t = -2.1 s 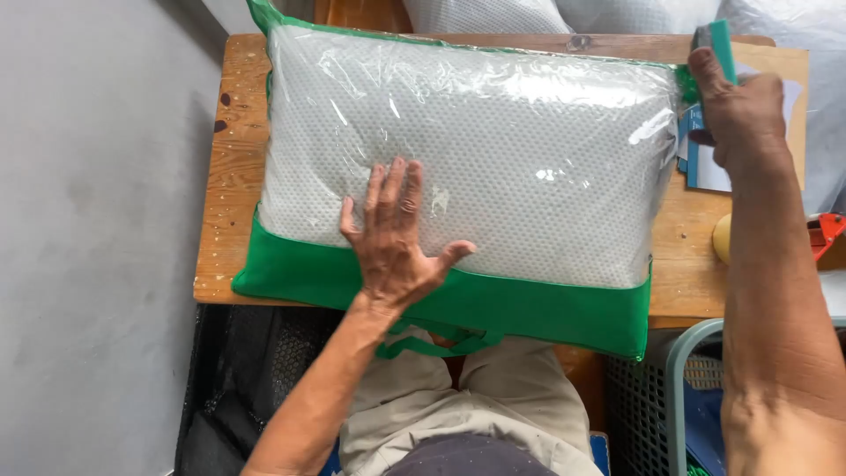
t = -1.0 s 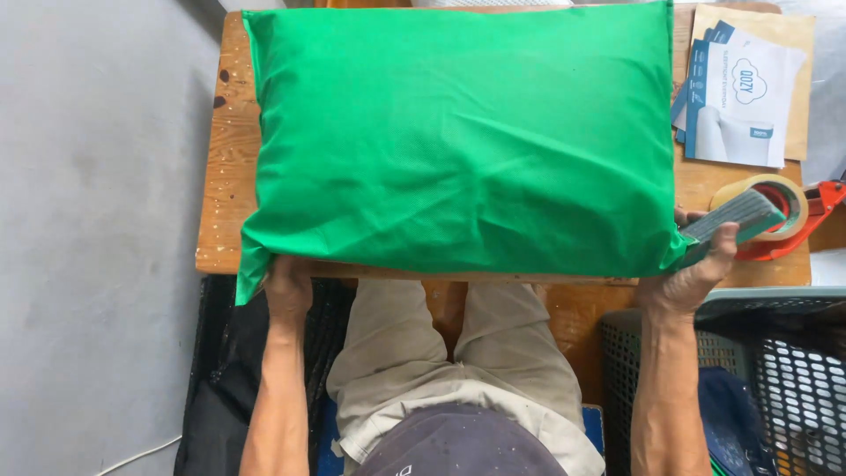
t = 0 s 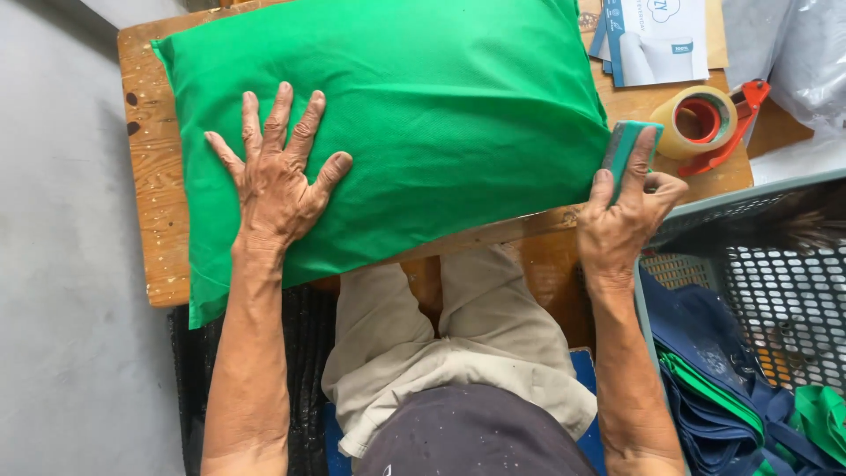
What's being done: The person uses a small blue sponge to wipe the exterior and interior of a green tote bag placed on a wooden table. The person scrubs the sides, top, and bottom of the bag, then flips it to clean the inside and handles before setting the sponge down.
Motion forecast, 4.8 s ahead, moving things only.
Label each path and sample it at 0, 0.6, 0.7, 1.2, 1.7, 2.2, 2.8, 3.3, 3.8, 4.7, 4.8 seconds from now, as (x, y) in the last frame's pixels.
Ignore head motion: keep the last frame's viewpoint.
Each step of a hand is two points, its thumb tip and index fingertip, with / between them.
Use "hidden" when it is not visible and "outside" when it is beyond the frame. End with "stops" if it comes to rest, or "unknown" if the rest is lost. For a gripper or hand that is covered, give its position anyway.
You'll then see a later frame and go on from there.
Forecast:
green tote bag with a pillow inside: (390, 132) (398, 124) (397, 128) (392, 127) (410, 116) (393, 118) (385, 122) (401, 117) (395, 121) (401, 120) (406, 120)
small blue-green sponge: (629, 161) (660, 161) (592, 158) (588, 120) (424, 111) (619, 67) (562, 25) (597, 45) (649, 256) (469, 174) (423, 185)
left hand: (349, 159)/(320, 97) (382, 159)/(317, 85) (373, 151)/(317, 82) (362, 155)/(318, 97) (402, 153)/(323, 84) (402, 173)/(329, 107) (401, 179)/(329, 115) (410, 184)/(332, 114) (417, 186)/(332, 116) (404, 180)/(335, 113) (404, 179)/(341, 112)
right hand: (602, 169)/(651, 134) (636, 171)/(684, 134) (565, 175)/(616, 132) (564, 137)/(592, 88) (428, 135)/(421, 88) (588, 81)/(625, 25) (549, 46)/outside (601, 57)/(623, 16) (661, 256)/(643, 229) (466, 203)/(486, 158) (424, 212)/(403, 179)

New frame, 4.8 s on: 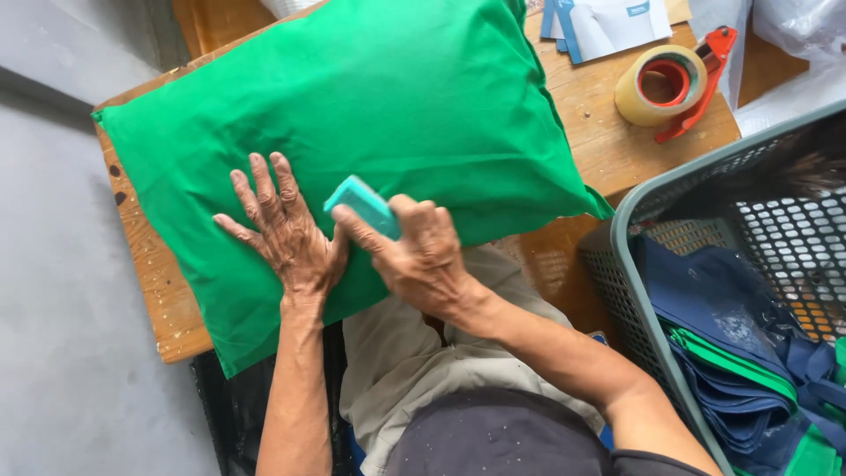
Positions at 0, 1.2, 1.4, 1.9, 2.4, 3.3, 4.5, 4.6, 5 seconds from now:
green tote bag with a pillow inside: (344, 152) (337, 155) (338, 156) (354, 150) (346, 149) (335, 149) (317, 152) stops
small blue-green sponge: (368, 214) (578, 133) (604, 132) (408, 236) (639, 150) (512, 12) outside outside (299, 6)
left hand: (352, 210)/(278, 158) (352, 159)/(284, 100) (350, 154)/(285, 96) (338, 147)/(284, 94) (339, 150)/(278, 93) (383, 138)/(261, 67) (387, 153)/(257, 80) (389, 157)/(259, 84) (387, 161)/(258, 91)
right hand: (377, 238)/(342, 214) (556, 154)/(579, 107) (591, 148)/(615, 105) (399, 240)/(424, 251) (610, 157)/(688, 128) (502, 14)/outside outside outside (306, 17)/(301, 7)

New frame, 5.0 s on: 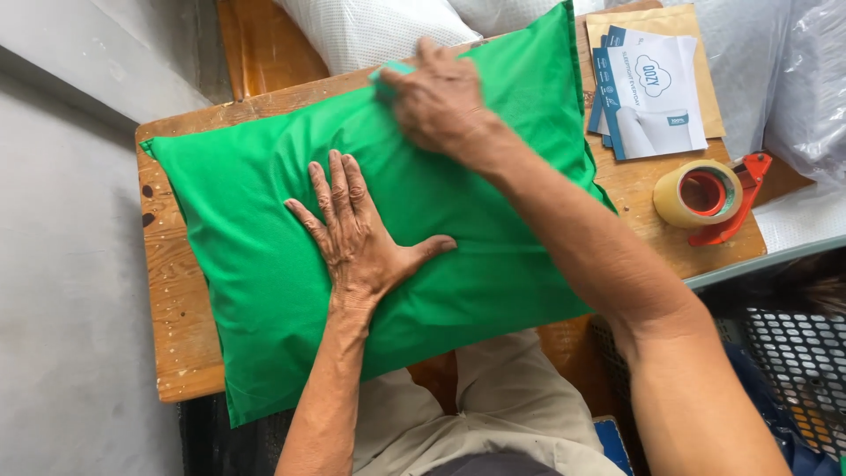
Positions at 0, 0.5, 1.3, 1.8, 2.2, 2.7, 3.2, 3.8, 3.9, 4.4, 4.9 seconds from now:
small blue-green sponge: (390, 79) (572, 61) (525, 47) (557, 81) (544, 7) (350, 94) (572, 24) (594, 81) (626, 50) (581, 62) (628, 143)
left hand: (456, 240)/(345, 157) (459, 241)/(347, 156) (461, 248)/(348, 164) (462, 248)/(349, 164) (464, 256)/(350, 171) (459, 258)/(343, 175) (461, 252)/(350, 169) (460, 255)/(355, 169) (460, 256)/(354, 170) (460, 253)/(354, 168) (493, 209)/(430, 119)
right hand: (396, 91)/(388, 79) (571, 60)/(576, 50) (527, 55)/(539, 34) (562, 89)/(559, 71) (545, 23)/(566, 30) (364, 95)/(365, 89) (574, 38)/(583, 22) (585, 93)/(611, 69) (602, 70)/(634, 57) (586, 61)/(586, 66) (627, 147)/(616, 147)

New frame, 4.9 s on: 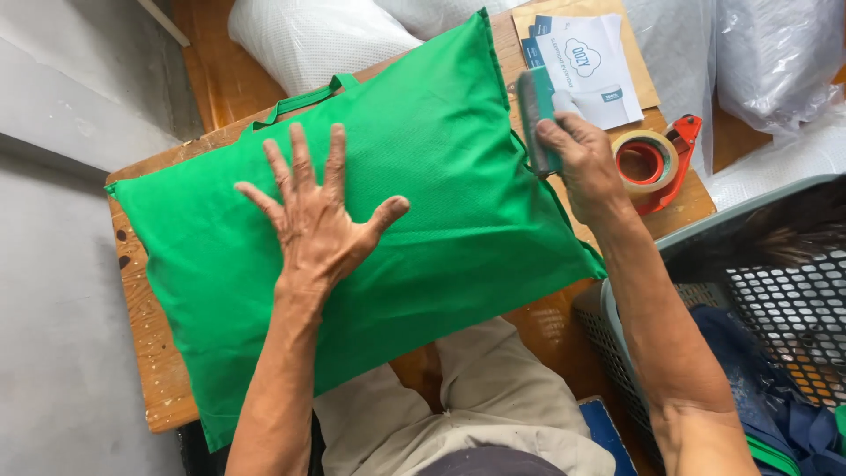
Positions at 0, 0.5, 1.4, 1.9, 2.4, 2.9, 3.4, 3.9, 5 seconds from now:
small blue-green sponge: (539, 122) (531, 137) (591, 162) (535, 164) (597, 201) (601, 270) (487, 291) (344, 209) (119, 252)
left hand: (404, 202)/(337, 127) (435, 204)/(381, 124) (437, 206)/(381, 126) (440, 207)/(383, 127) (436, 207)/(379, 128) (431, 203)/(375, 125) (484, 321)/(477, 247) (366, 242)/(328, 194) (151, 270)/(95, 243)
right hand: (537, 126)/(531, 127) (518, 147)/(545, 130) (567, 184)/(602, 159) (535, 181)/(558, 158) (577, 228)/(606, 204) (591, 294)/(625, 273) (458, 310)/(489, 235) (352, 120)/(355, 114) (376, 145)/(363, 117)

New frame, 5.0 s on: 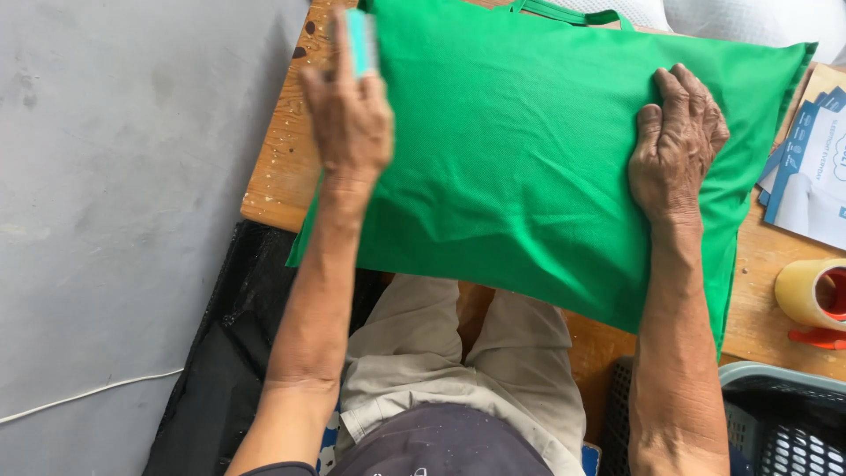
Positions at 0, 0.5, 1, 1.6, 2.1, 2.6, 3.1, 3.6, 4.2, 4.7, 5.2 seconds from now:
small blue-green sponge: (357, 48) (452, 45) (370, 1) (386, 21) outside outside outside outside hidden hidden (350, 47)
left hand: (367, 84)/(346, 24) (468, 86)/(462, 19) (385, 39)/outside (398, 48)/(380, 1) (497, 20)/outside (420, 33)/outside (514, 5)/outside (397, 27)/outside (643, 35)/(638, 19) (401, 10)/outside (354, 51)/(349, 44)
right hand: (650, 111)/(660, 75) (661, 120)/(667, 85) (657, 123)/(667, 87) (654, 126)/(664, 89) (654, 130)/(666, 94) (651, 134)/(661, 97) (649, 136)/(663, 99) (647, 137)/(660, 100) (650, 142)/(665, 103) (651, 141)/(664, 104) (644, 141)/(655, 104)

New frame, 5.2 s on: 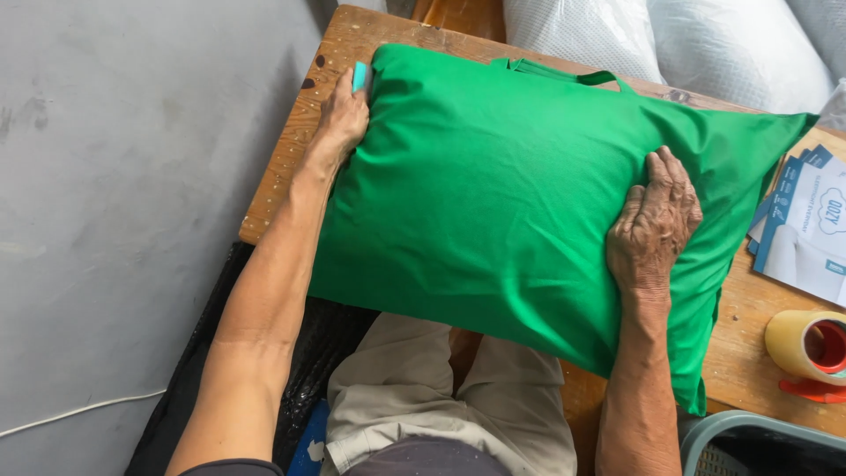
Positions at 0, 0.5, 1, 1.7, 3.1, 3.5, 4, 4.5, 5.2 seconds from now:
green tote bag with a pillow inside: (529, 209) (524, 203) (530, 198) (514, 188) (533, 194) stops
small blue-green sponge: (360, 79) (605, 210) (350, 146) (610, 252) (374, 169) (323, 171) (496, 240) (305, 182) (390, 238)
left hand: (363, 84)/(358, 76) (587, 236)/(598, 182) (369, 168)/(342, 125) (583, 268)/(627, 237) (394, 192)/(366, 152) (346, 193)/(312, 155) (501, 262)/(493, 236) (313, 198)/(293, 169) (409, 257)/(378, 230)
right hand: (639, 189)/(651, 156) (651, 188)/(658, 156) (648, 187)/(653, 154) (658, 166)/(652, 139) (659, 174)/(659, 144) (663, 176)/(662, 145) stops

